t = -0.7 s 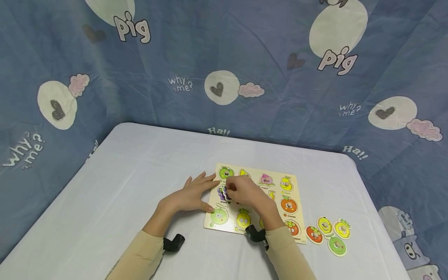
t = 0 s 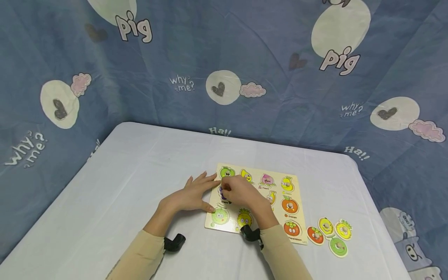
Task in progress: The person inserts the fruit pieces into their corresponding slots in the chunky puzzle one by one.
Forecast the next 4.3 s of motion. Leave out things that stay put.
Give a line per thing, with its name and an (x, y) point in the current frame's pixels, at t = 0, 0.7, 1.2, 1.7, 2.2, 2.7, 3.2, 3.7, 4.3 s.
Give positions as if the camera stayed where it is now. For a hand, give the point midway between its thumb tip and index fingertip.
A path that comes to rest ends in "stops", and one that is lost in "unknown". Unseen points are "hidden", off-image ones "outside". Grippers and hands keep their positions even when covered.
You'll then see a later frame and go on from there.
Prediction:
right hand: (215, 191) (216, 191) (217, 190) (222, 189) (230, 186) (240, 189) (249, 191) (262, 192) (273, 194)

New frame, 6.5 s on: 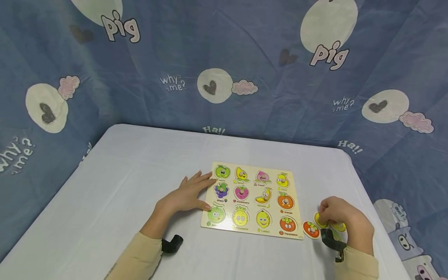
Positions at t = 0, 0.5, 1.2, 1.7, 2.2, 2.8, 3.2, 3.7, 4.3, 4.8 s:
yellow lemon puzzle piece: (321, 220) (320, 219) (318, 215) (310, 210) (301, 210) (292, 213) (287, 215) (280, 217) (272, 217) (266, 217)
right hand: (313, 218) (314, 218) (312, 213) (303, 209) (294, 210) (284, 212) (280, 214) (272, 215) (263, 217) (258, 217)

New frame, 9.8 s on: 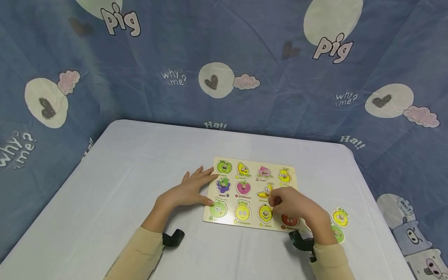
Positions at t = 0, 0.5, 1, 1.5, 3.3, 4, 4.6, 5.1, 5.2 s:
yellow pineapple puzzle piece: (340, 217) (340, 217) (340, 217) (340, 217) (341, 219) (341, 217) (331, 208) (319, 205) (317, 204)
right hand: (266, 208) (278, 204) (293, 201) (313, 202) (332, 214) (333, 214) (326, 207) (314, 204) (312, 203)

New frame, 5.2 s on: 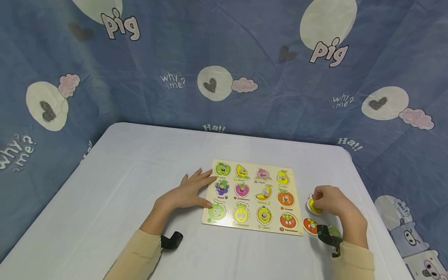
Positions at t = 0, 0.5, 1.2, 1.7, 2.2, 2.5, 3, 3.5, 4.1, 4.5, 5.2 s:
yellow pineapple puzzle piece: (314, 205) (306, 203) (298, 202) (291, 201) (279, 203) (273, 203) (267, 204) (259, 205) (253, 207) (246, 209) (242, 212)
right hand: (309, 204) (299, 203) (291, 200) (285, 200) (273, 203) (268, 203) (261, 204) (254, 204) (247, 206) (241, 209) (234, 212)

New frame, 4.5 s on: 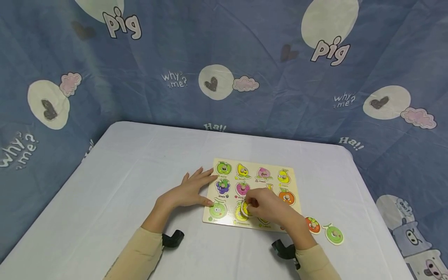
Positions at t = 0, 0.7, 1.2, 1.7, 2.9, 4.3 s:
right hand: (242, 208) (235, 211) (234, 211) (233, 211) (251, 203) (285, 209)

